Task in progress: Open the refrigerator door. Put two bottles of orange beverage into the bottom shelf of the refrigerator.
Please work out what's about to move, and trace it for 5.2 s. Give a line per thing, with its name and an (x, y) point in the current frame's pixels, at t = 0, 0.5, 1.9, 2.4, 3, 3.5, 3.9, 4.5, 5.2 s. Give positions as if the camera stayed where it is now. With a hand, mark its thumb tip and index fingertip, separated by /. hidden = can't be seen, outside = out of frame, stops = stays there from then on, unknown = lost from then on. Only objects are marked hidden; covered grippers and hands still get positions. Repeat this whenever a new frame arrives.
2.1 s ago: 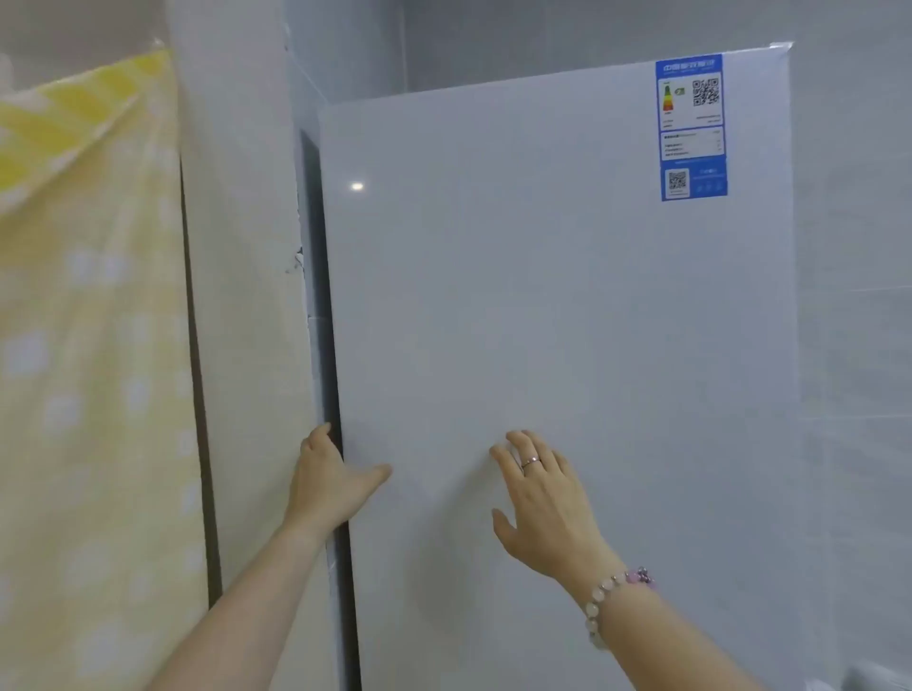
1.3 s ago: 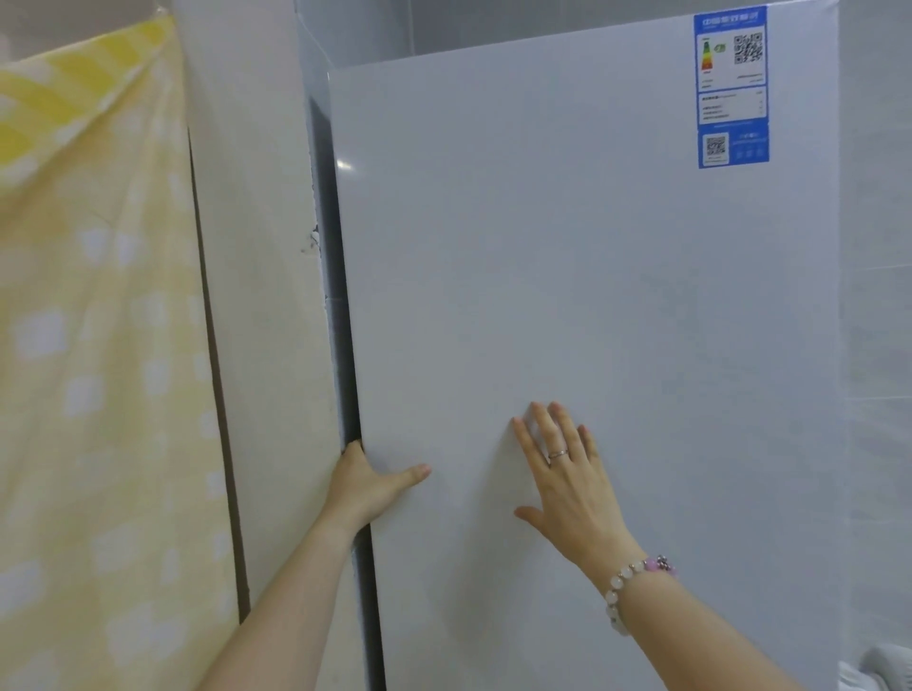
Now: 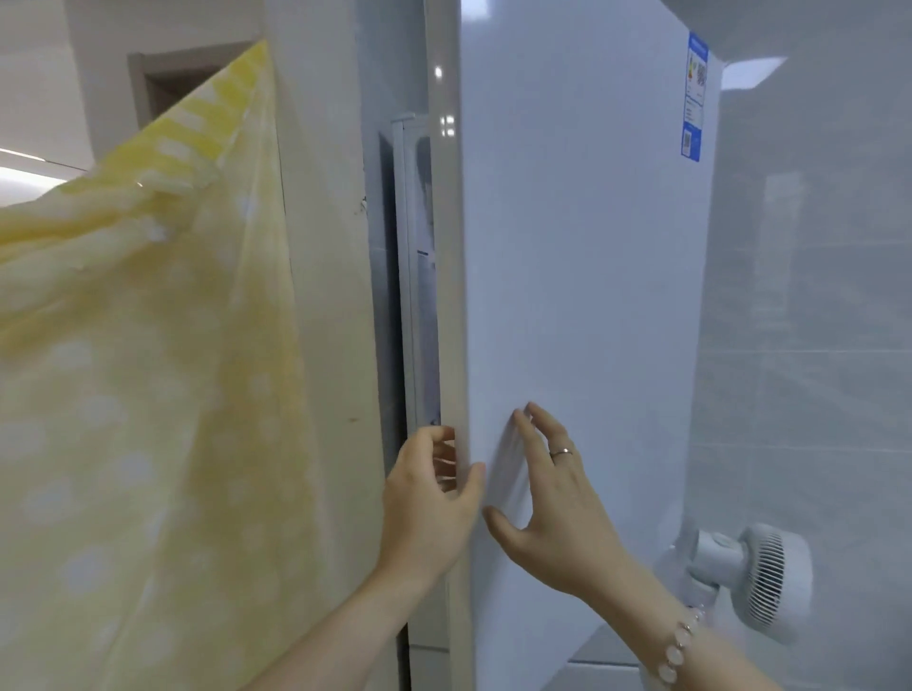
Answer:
white refrigerator door: (577, 313) (731, 309) outside outside outside hidden hidden hidden hidden
left hand: (480, 459)/(459, 433) (829, 647)/(791, 542) outside outside outside unknown
right hand: (482, 495)/(517, 395) (772, 621)/(801, 488) outside outside outside unknown

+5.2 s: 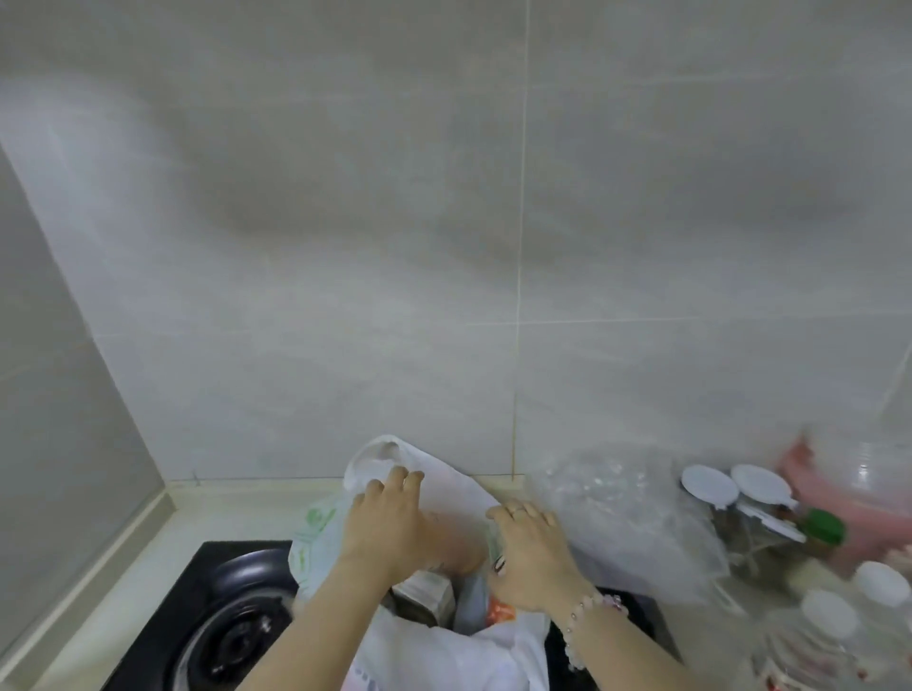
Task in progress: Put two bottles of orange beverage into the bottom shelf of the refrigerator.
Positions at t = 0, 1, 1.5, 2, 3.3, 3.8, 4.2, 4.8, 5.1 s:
orange beverage bottle with black cap: (453, 541) (466, 548) (481, 527) (537, 469) (628, 511) (608, 500) (570, 457) (383, 461) (161, 572)
orange beverage bottle with black cap: (497, 610) (497, 610) (497, 610) (497, 610) (515, 567) (494, 537) (448, 459) (160, 569) outside
left hand: (429, 512)/(420, 460) (441, 518)/(422, 527) (474, 454)/(456, 463) (554, 396)/(519, 393) (530, 580)/(492, 576) (514, 567)/(464, 544) (467, 472)/(418, 446) (229, 555)/(114, 540) outside
right hand: (484, 558)/(481, 506) (486, 573)/(479, 503) (490, 569)/(511, 481) (485, 521)/(536, 470) (604, 540)/(636, 515) (582, 528)/(613, 504) (539, 489)/(579, 472) (353, 503)/(399, 466) (107, 667)/(193, 567)

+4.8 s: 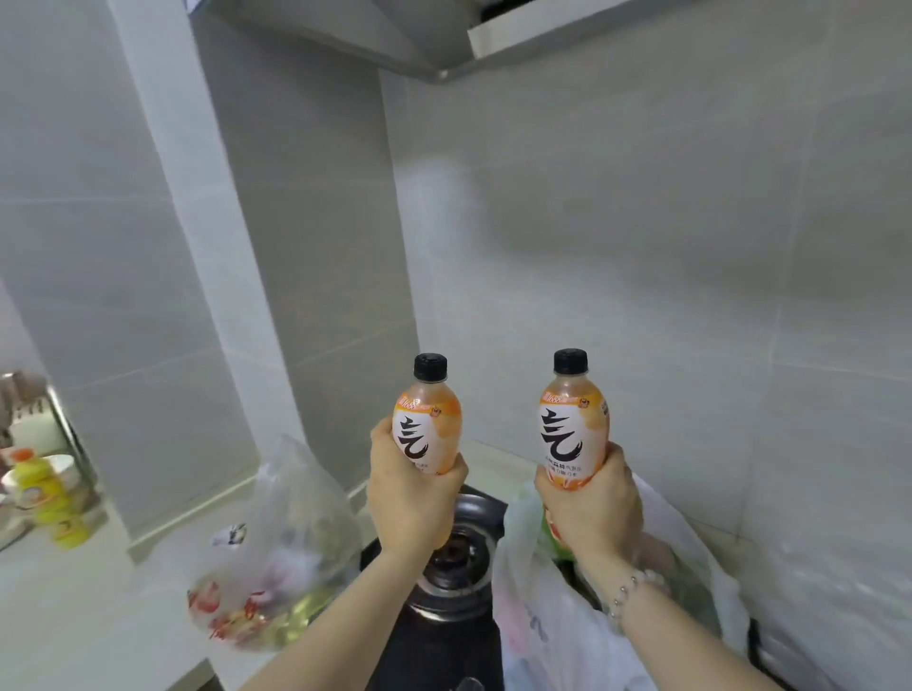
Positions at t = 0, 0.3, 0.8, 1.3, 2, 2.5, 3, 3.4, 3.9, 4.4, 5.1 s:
orange beverage bottle with black cap: (571, 445) (425, 453) (42, 564) hidden hidden hidden hidden hidden hidden hidden hidden
orange beverage bottle with black cap: (426, 442) (258, 476) outside hidden hidden hidden hidden hidden hidden hidden hidden
left hand: (457, 459)/(410, 423) (297, 486)/(234, 459) outside unknown
right hand: (541, 466)/(584, 454) (395, 488)/(439, 459) (24, 634)/(79, 540) unknown

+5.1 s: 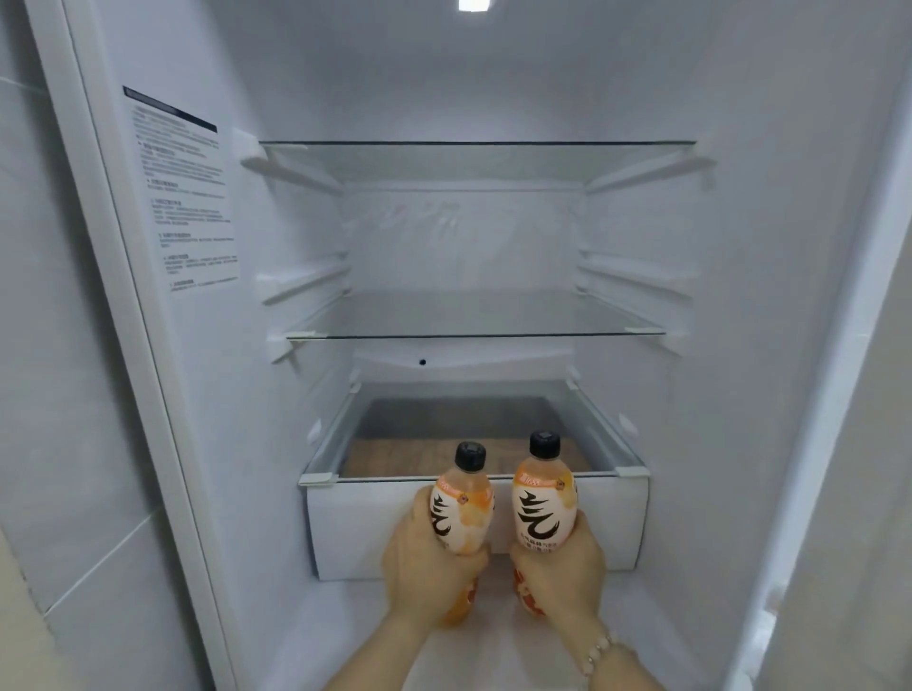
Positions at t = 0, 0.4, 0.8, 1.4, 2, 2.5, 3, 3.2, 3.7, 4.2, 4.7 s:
orange beverage bottle with black cap: (543, 517) (547, 509) (579, 439) (579, 423) (559, 418) (590, 424) (594, 426) (600, 407) (576, 374) (576, 374) (585, 382)
orange beverage bottle with black cap: (460, 527) (452, 528) (446, 534) (442, 535) (444, 508) stops
left hand: (491, 545)/(453, 502) (485, 544)/(436, 492) (483, 548)/(430, 508) (472, 533)/(389, 469) (614, 427)/(544, 332) (603, 403)/(599, 357) (606, 459)/(588, 425) (613, 447)/(602, 419) (602, 419)/(595, 401) (608, 418)/(601, 395) (574, 414)/(568, 375)
right hand: (512, 546)/(541, 519) (516, 538)/(546, 514) (530, 459)/(573, 438) (535, 444)/(583, 416) (524, 425)/(553, 411) (548, 427)/(565, 412) (553, 463)/(605, 415) (562, 500)/(614, 449) unknown

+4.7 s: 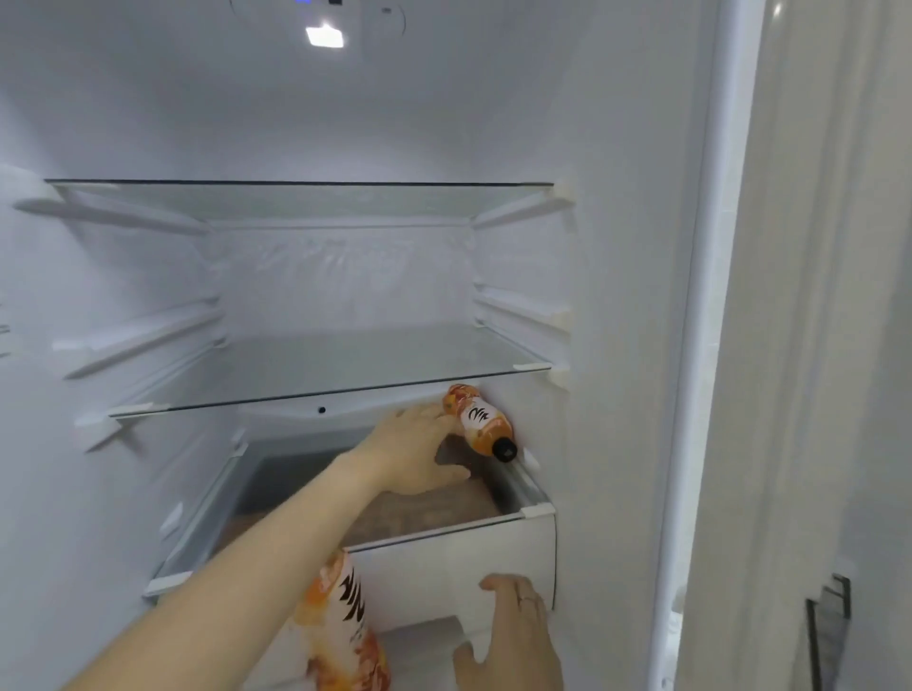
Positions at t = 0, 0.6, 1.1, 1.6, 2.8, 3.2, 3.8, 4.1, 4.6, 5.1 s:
orange beverage bottle with black cap: (338, 623) (319, 640) (357, 489) (403, 472) (427, 480) (432, 440) (434, 421) (434, 425) (433, 433) (433, 433)
left hand: (472, 461)/(465, 417) (349, 558)/(306, 564) (399, 394)/(334, 389) (411, 475)/(372, 476) (454, 520)/(436, 492) (453, 466)/(438, 436) (460, 453)/(449, 428) (466, 466)/(439, 420) (377, 519)/(357, 467) (353, 672)/(325, 521)
right hand: outside/(543, 653) (277, 649)/(327, 565) (297, 514)/(362, 440) (356, 506)/(398, 436) (428, 524)/(445, 462) (477, 548)/(490, 476) (471, 663)/(487, 546) (456, 672)/(479, 564) (418, 683)/(428, 581) (492, 629)/(467, 521)

